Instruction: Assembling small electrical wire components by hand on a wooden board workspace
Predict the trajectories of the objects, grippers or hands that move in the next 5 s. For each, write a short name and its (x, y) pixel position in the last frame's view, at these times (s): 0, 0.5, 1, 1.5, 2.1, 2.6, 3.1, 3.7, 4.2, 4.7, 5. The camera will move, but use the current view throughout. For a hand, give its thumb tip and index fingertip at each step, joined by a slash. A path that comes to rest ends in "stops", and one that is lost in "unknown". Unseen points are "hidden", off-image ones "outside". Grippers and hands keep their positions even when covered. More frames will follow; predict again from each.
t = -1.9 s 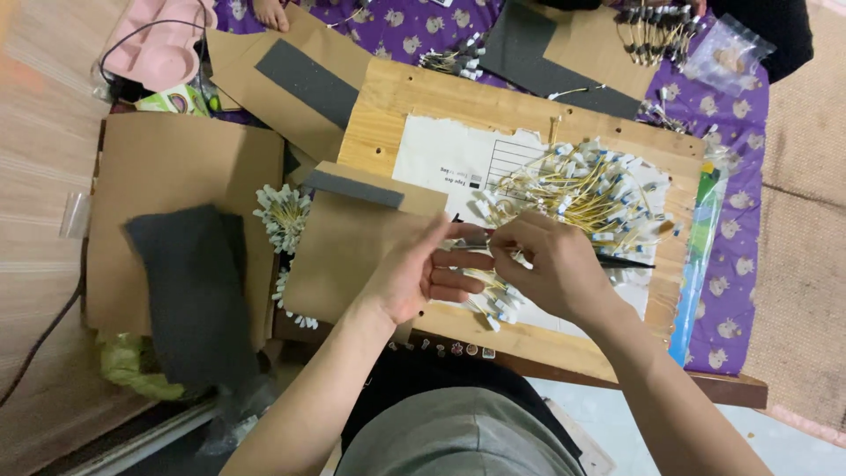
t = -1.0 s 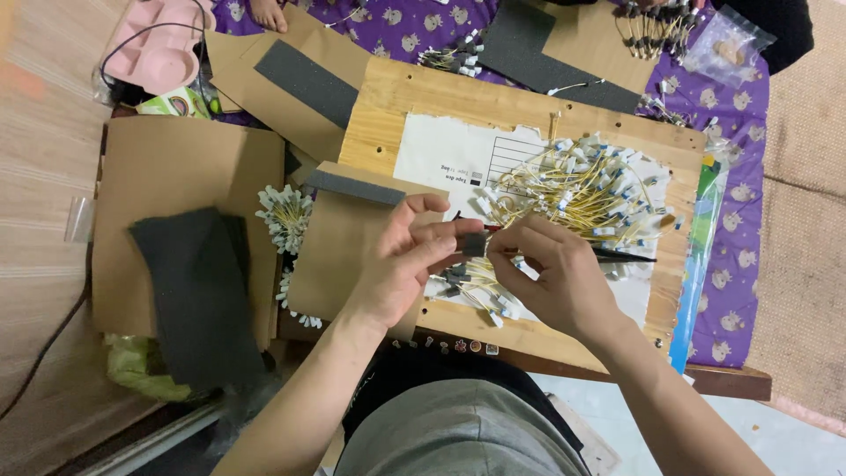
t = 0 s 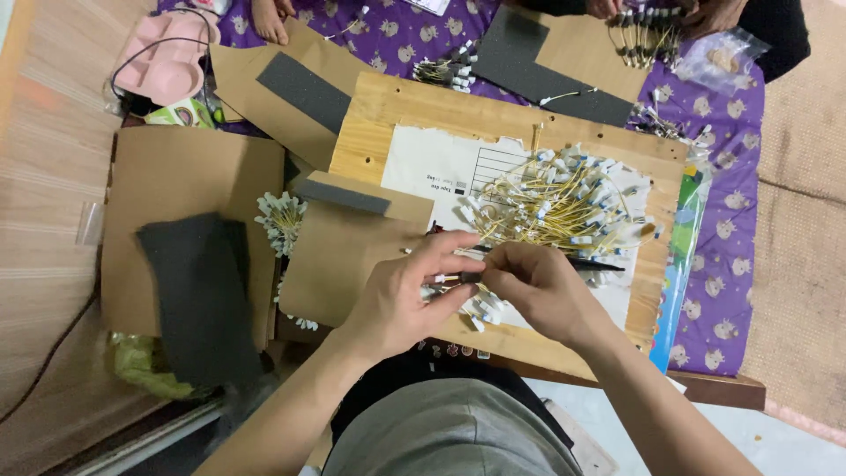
brown backing sheet with foam strips: (346, 251) (346, 251) (357, 260) (347, 266) (339, 281) (327, 269) stops
yellow wire with white connectors: (476, 278) (460, 273) hidden hidden hidden hidden hidden hidden hidden hidden hidden
yellow wire with white connectors: hidden hidden (502, 237) (457, 242) (452, 238) (463, 236) (459, 234) (464, 236) (468, 249) (466, 265) (460, 282)
small gray foam strip: hidden hidden hidden hidden (364, 244) (412, 248) (450, 247) (455, 237) (461, 255) (458, 261) (456, 280)
left hand: (472, 293)/(479, 237) (461, 291)/(465, 284) (384, 219)/(395, 195) (388, 238)/(374, 241) (381, 274)/(370, 262) (405, 253)/(394, 225) (443, 252)/(437, 253) (458, 241)/(465, 272) (450, 250)/(461, 235) (431, 236)/(446, 214) (455, 292)/(456, 245)
right hand: (487, 279)/(487, 287) (488, 267)/(478, 252) (493, 241)/(500, 225) (458, 249)/(455, 239) (456, 240)/(450, 231) (467, 248)/(460, 224) (468, 245)/(459, 231) (466, 242)/(470, 233) (471, 251)/(472, 248) (471, 270)/(473, 265) (471, 284)/(466, 276)

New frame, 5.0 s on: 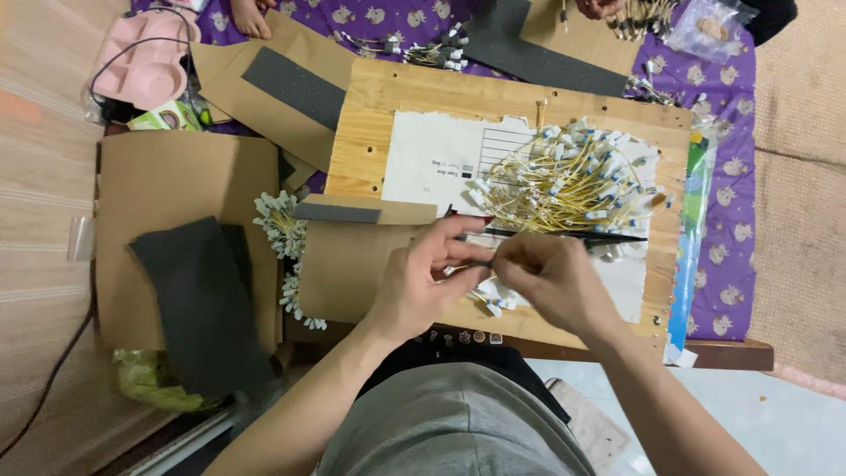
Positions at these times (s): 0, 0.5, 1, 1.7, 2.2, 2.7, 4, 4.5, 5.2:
yellow wire with white connectors: hidden hidden (536, 191) (475, 219) (479, 218) (480, 216) (495, 235) (488, 240) (480, 252)
small gray foam strip: hidden hidden hidden (358, 237) (435, 238) (469, 230) (486, 243) (483, 239) hidden
left hand: (485, 276)/(482, 228) (476, 271)/(477, 255) (360, 201)/(363, 196) (394, 248)/(373, 257) (427, 233)/(406, 213) (462, 238)/(455, 240) (474, 229)/(477, 232) (445, 211)/(469, 200) (486, 271)/(485, 252)
right hand: (496, 268)/(490, 260) (543, 220)/(540, 215) (535, 205)/(540, 206) (478, 224)/(474, 218) (486, 222)/(478, 210) (489, 226)/(475, 211) (503, 238)/(499, 234) (502, 247)/(498, 248) (514, 266)/(505, 258)

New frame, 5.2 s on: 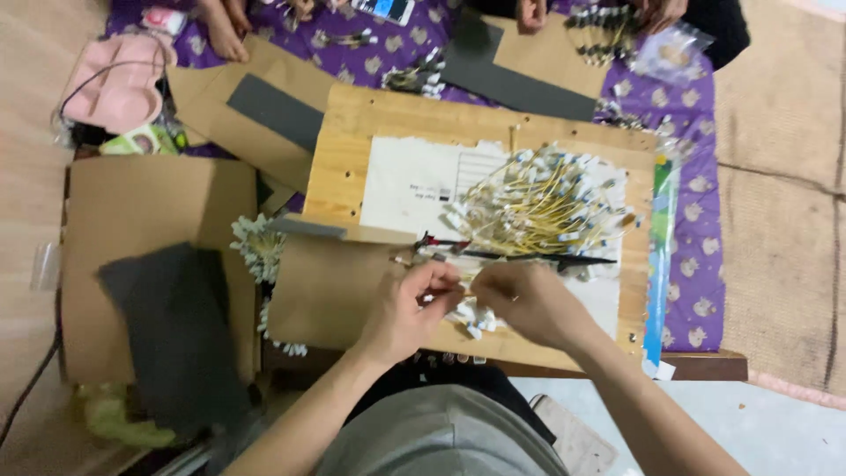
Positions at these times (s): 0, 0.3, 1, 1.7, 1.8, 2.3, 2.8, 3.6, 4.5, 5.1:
yellow wire with white connectors: hidden hidden (605, 188) (462, 232) (443, 239) (447, 239) (453, 240) (456, 259) (451, 285) hidden
small gray foam strip: hidden hidden (332, 257) (342, 242) (345, 238) (437, 255) (446, 252) (451, 268) (427, 288) hidden
left hand: (463, 294)/(460, 275) (450, 287)/(451, 277) (323, 266)/(341, 246) (335, 254)/(324, 240) (343, 247)/(325, 214) (431, 263)/(427, 260) (447, 245)/(439, 251) (445, 266)/(451, 247) (455, 296)/(454, 277) (346, 217)/(346, 215)
right hand: (489, 288)/(480, 280) (607, 189)/(613, 175) (609, 184)/(600, 188) (469, 236)/(459, 225) (445, 239)/(440, 236) (455, 246)/(444, 229) (464, 250)/(453, 231) (463, 257)/(460, 255) (478, 289)/(468, 281) (609, 222)/(584, 223)

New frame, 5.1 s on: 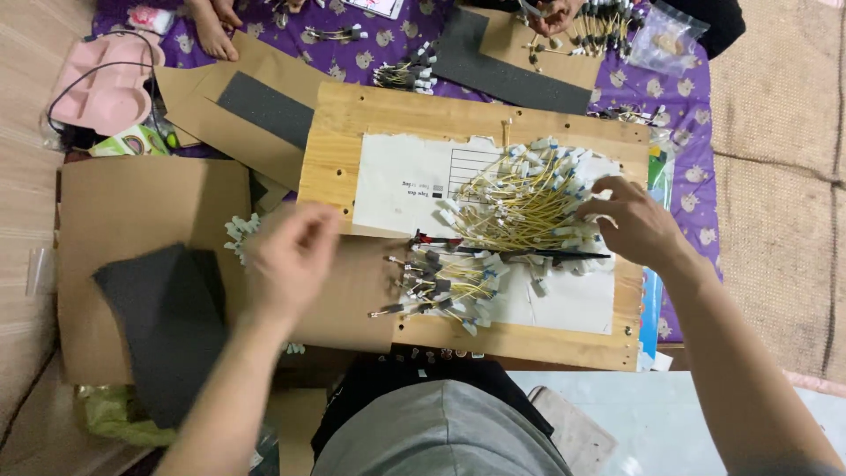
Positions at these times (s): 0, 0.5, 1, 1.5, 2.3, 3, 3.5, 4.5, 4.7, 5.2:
brown backing sheet with foam strips: (350, 291) (331, 290) (335, 283) (297, 296) stops
yellow wire with white connectors: hidden hidden (576, 191) (440, 241) (444, 239) (439, 258) (438, 265) (432, 277) hidden hidden
small gray foam strip: hidden (312, 259) (298, 249) (342, 255) (438, 248) (431, 255) (426, 263) (427, 271) hidden hidden
left hand: (333, 218)/(333, 216) (312, 266)/(320, 234) (333, 309)/(296, 297) (337, 262)/(328, 251) (436, 251)/(429, 254) (395, 229)/(439, 245) (398, 251)/(408, 232) (428, 276)/(431, 261) (449, 273)/(445, 254) (377, 233)/(383, 228)
right hand: (601, 217)/(576, 217) (585, 225)/(576, 221) (580, 198)/(579, 188) (444, 247)/(441, 240) (451, 246)/(446, 236) (446, 259)/(448, 260) (442, 271)/(442, 268) (479, 272)/(473, 226) (460, 271)/(440, 240) (451, 249)/(445, 239)

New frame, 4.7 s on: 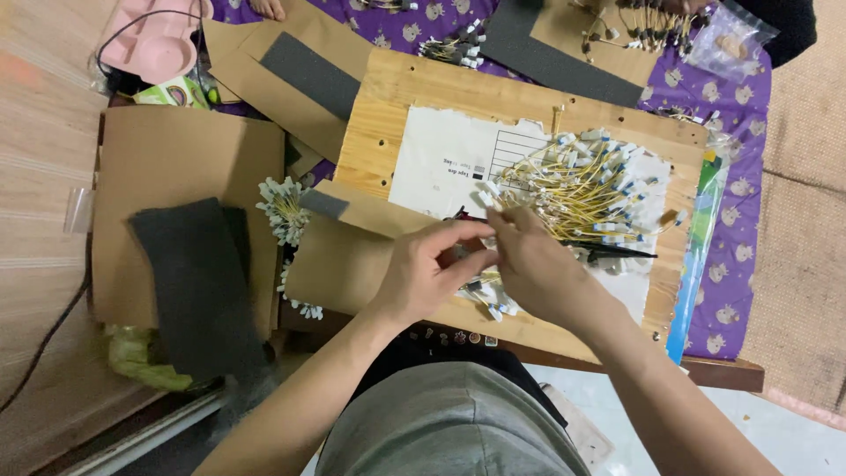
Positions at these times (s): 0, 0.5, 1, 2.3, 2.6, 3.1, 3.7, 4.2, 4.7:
yellow wire with white connectors: (494, 218) (487, 221) (481, 223) (486, 221) (486, 222) (491, 237) (482, 243) (481, 259) (496, 272)
small gray foam strip: hidden hidden (317, 228) (476, 232) (479, 226) (482, 243) (470, 237) (478, 258) (493, 270)
left hand: (496, 251)/(494, 231) (420, 204)/(427, 200) (351, 241)/(333, 249) (470, 234)/(465, 237) (473, 220)/(470, 238) (472, 239)/(482, 231) (439, 225)/(451, 201) (478, 272)/(480, 216) (499, 280)/(505, 265)
right hand: (499, 253)/(481, 220) (491, 230)/(485, 219) (489, 232)/(482, 219) (493, 231)/(485, 217) (497, 224)/(492, 217) (490, 239)/(492, 236) (486, 246)/(487, 246) (490, 263)/(493, 266) (501, 288)/(496, 288)

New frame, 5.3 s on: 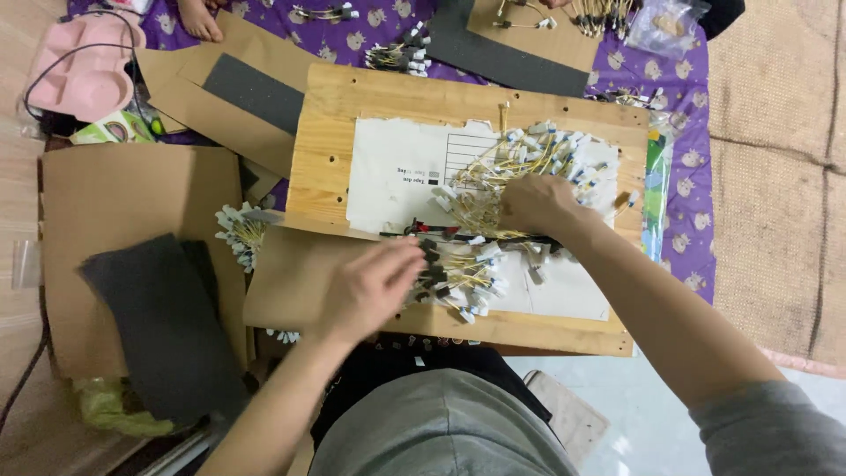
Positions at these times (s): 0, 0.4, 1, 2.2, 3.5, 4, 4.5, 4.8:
brown backing sheet with foam strips: (304, 278) (328, 283) (329, 290) (333, 286) (307, 292) stops
yellow wire with white connectors: hidden (522, 209) (492, 193) (477, 200) (441, 227) (445, 229) (444, 232) (446, 244)
small gray foam strip: (264, 216) (269, 238) (274, 267) (281, 269) (427, 245) (435, 238) stops
left hand: (418, 267)/(425, 256) (300, 250)/(300, 222) (286, 276)/(288, 244) (311, 303)/(297, 289) (427, 256)/(419, 250) (438, 247)/(428, 243) (431, 239)/(434, 265) (382, 216)/(432, 229)
right hand: (500, 221)/(513, 215) (519, 215)/(524, 211) (493, 193)/(492, 198) (470, 198)/(470, 199) (447, 236)/(448, 224) (451, 237)/(451, 226) (451, 228)/(455, 224) (448, 254)/(455, 242)

